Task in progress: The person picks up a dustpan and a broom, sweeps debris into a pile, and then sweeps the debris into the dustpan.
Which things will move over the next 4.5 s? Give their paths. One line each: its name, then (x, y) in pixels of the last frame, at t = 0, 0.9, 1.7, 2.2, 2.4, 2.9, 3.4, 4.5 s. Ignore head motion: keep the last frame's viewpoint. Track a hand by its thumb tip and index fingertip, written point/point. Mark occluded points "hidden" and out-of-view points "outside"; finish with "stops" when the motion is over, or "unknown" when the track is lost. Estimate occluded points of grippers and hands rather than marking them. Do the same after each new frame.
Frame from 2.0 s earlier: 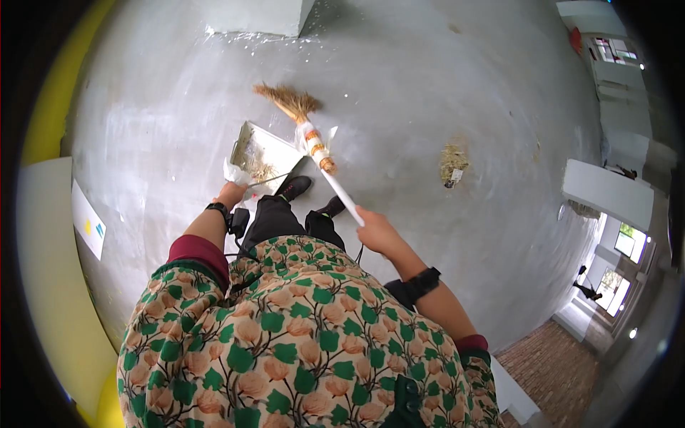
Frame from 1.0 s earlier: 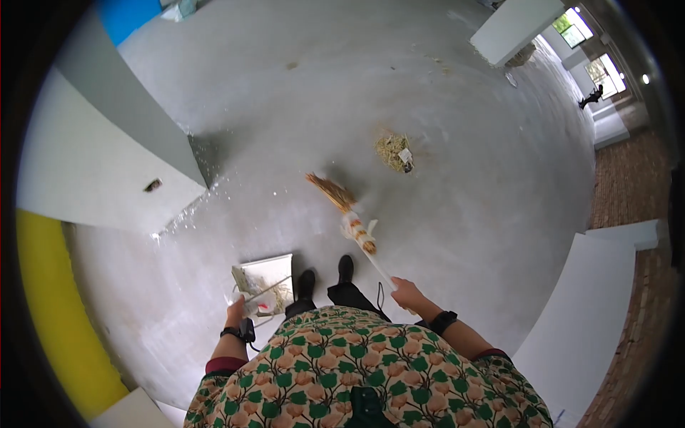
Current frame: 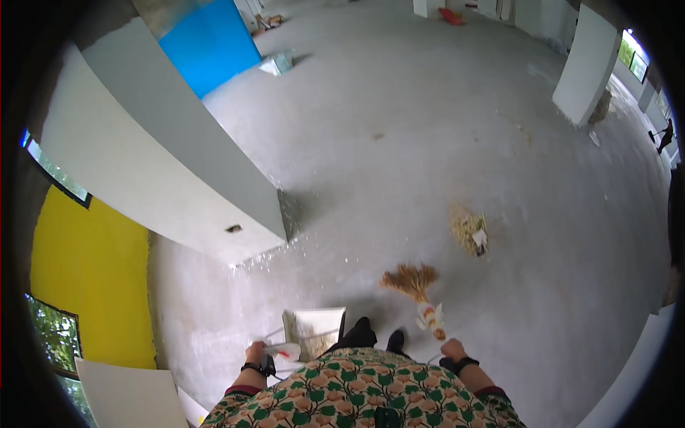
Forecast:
straw broom with white handle: (424, 305) (415, 157) (385, 110) (387, 89) (379, 82) (348, 63) (331, 60) (288, 51)
metal dustpan with long handle: (314, 332) (319, 216) (321, 202) (325, 133) (319, 115) (310, 122) (293, 114) (264, 86)
left hand: (263, 343)/(265, 347) (286, 249)/(287, 250) (297, 207)/(298, 208) (299, 150)/(300, 151) (299, 139)/(300, 140) (289, 132)/(289, 136) (270, 121)/(270, 125) (249, 88)/(249, 89)
right hand: (444, 351)/(445, 350) (434, 229)/(435, 234) (413, 134)/(418, 138) (403, 105)/(405, 107) (395, 94)/(397, 94) (368, 68)/(368, 69) (343, 65)/(345, 65) (302, 48)/(304, 49)

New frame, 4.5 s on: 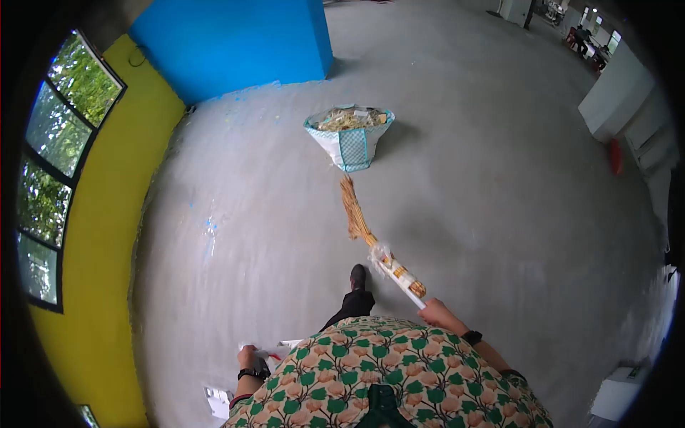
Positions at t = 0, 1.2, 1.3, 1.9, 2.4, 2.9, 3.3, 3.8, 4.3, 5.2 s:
straw broom with white handle: (381, 255) (405, 118) (408, 132) (397, 163) (406, 201) (407, 228) (413, 233) (406, 252) (405, 306) (376, 421)
metal dustpan with long handle: (289, 345) (336, 86) (341, 88) (351, 88) (353, 81) (383, 151) (435, 173) (473, 203) (474, 234) (454, 386)
left hand: (254, 349)/(256, 348) (314, 124)/(313, 126) (323, 132)/(322, 133) (334, 121)/(335, 123) (349, 103)/(350, 98) (385, 106)/(383, 106) (431, 142)/(429, 144) (485, 184)/(483, 186) (489, 203)/(489, 204) (483, 365)/(482, 367)
right hand: (420, 312)/(423, 312) (398, 160)/(400, 165) (391, 171)/(392, 176) (363, 185)/(365, 189) (373, 223)/(370, 227) (367, 239)/(362, 241) (368, 227)/(363, 227) (377, 216)/(373, 211) (380, 265)/(375, 260) (364, 379)/(360, 377)

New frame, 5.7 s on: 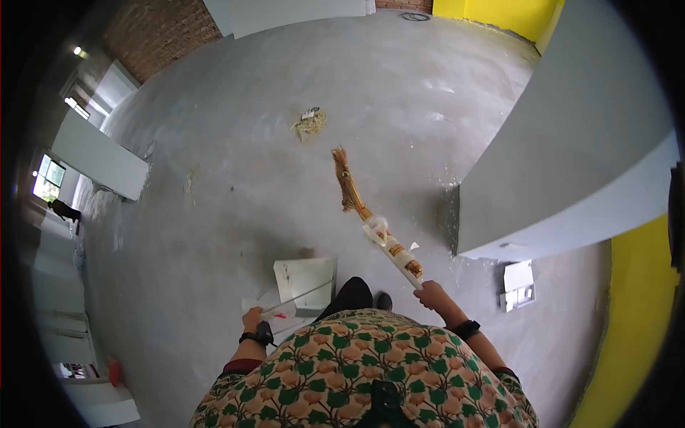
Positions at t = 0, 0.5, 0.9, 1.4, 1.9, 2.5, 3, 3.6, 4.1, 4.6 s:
straw broom with white handle: (376, 229) (405, 173) (406, 110) (398, 70) (402, 49) (363, 25) (356, 29) (325, 17) (294, 31) (311, 42)
metal dustpan with long handle: (305, 286) (320, 264) (331, 191) (352, 173) (355, 149) (347, 94) (356, 102) (340, 81) (362, 85) (377, 95)
left hand: (263, 315)/(263, 312) (290, 243)/(289, 242) (309, 182)/(309, 184) (335, 133)/(331, 135) (342, 90)/(340, 92) (345, 58)/(342, 58) (347, 55)/(347, 58) (350, 41)/(352, 46) (362, 41)/(366, 46) (382, 56)/(387, 60)
right hand: (417, 297)/(421, 301) (443, 224)/(447, 227) (443, 142)/(447, 148) (440, 87)/(445, 91) (434, 56)/(439, 61) (399, 26)/(401, 28) (386, 20)/(389, 22) (347, 11)/(349, 10) (316, 24)/(317, 24) (334, 27)/(329, 29)

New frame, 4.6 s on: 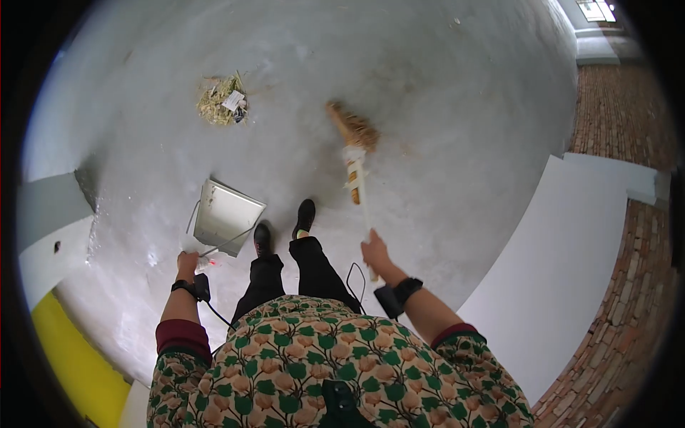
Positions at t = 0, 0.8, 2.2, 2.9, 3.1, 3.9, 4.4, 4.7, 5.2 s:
straw broom with white handle: (354, 160) (411, 176) (305, 196) (217, 212) (202, 256) (189, 221) (222, 218) (220, 191) (233, 201)
small dark crumpled wrapper: (240, 113) (240, 113) (240, 113) (240, 113) (240, 113) (240, 113) (227, 142) (218, 164) (200, 212)
left hand: (195, 254)/(189, 255) (163, 304)/(165, 304) (184, 301)/(186, 300) (189, 312)/(193, 311) (188, 315)/(191, 314) (196, 325)/(199, 324) (192, 323)/(195, 322) (198, 318)/(200, 316) (197, 315)/(200, 314)
right hand: (367, 243)/(373, 229) (388, 200)/(390, 205) (349, 265)/(353, 263) (287, 265)/(280, 243) (274, 293)/(270, 269) (274, 265)/(268, 240) (294, 257)/(284, 237) (296, 242)/(285, 219) (314, 262)/(315, 239)

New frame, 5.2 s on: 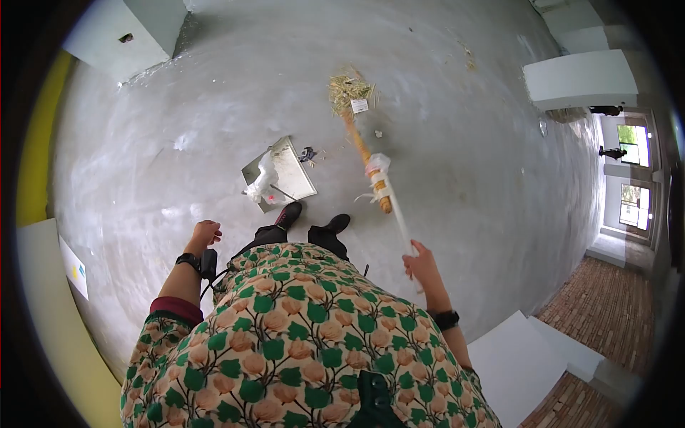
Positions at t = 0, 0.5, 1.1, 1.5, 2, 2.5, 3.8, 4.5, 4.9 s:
straw broom with white handle: (377, 173) (360, 182) (369, 185) (356, 181) (322, 195) (326, 203) (330, 136) (332, 195) (355, 184)
metal dustpan with long handle: (277, 174) (277, 174) (277, 174) (277, 174) (277, 174) (277, 174) (273, 174) (257, 184) (256, 183)
small dark crumpled wrapper: (307, 154) (307, 154) (307, 154) (307, 154) (283, 174) hidden (265, 200) hidden hidden
left hand: (217, 225)/(218, 226) (217, 221)/(218, 223) (219, 218)/(220, 221) (223, 217)/(224, 219) (221, 219)/(222, 222) (224, 212)/(225, 215) (250, 189)/(240, 185) (231, 209)/(224, 208) (229, 210)/(224, 207)
right hand: (405, 257)/(409, 243) (386, 249)/(388, 240) (392, 268)/(391, 264) (387, 270)/(391, 257) (382, 280)/(382, 264) (374, 284)/(371, 271) (377, 221)/(375, 205) (403, 278)/(401, 261) (391, 271)/(393, 257)

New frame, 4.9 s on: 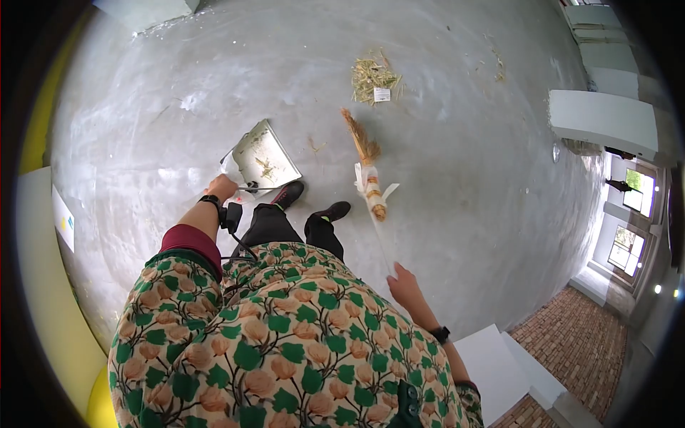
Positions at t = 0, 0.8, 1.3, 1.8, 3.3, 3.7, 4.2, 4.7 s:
straw broom with white handle: (370, 184) (313, 181) (343, 180) (407, 188) (411, 173) (422, 178) (407, 197) (387, 199)
metal dustpan with long handle: (263, 158) (260, 160) (267, 168) (275, 176) (281, 177) stops
left hand: (233, 187)/(227, 182) (234, 187)/(227, 182) (228, 174)/(220, 175) (228, 162)/(229, 166) (227, 213)/(227, 209) (218, 229)/(217, 225) (216, 225)/(217, 225) (226, 219)/(227, 217)
right hand: (391, 279)/(396, 264) (363, 269)/(365, 250) (366, 279)/(368, 262) (389, 253)/(387, 251) (407, 230)/(407, 229) (419, 244)/(417, 240) (416, 266)/(414, 262) (410, 269)/(408, 263)

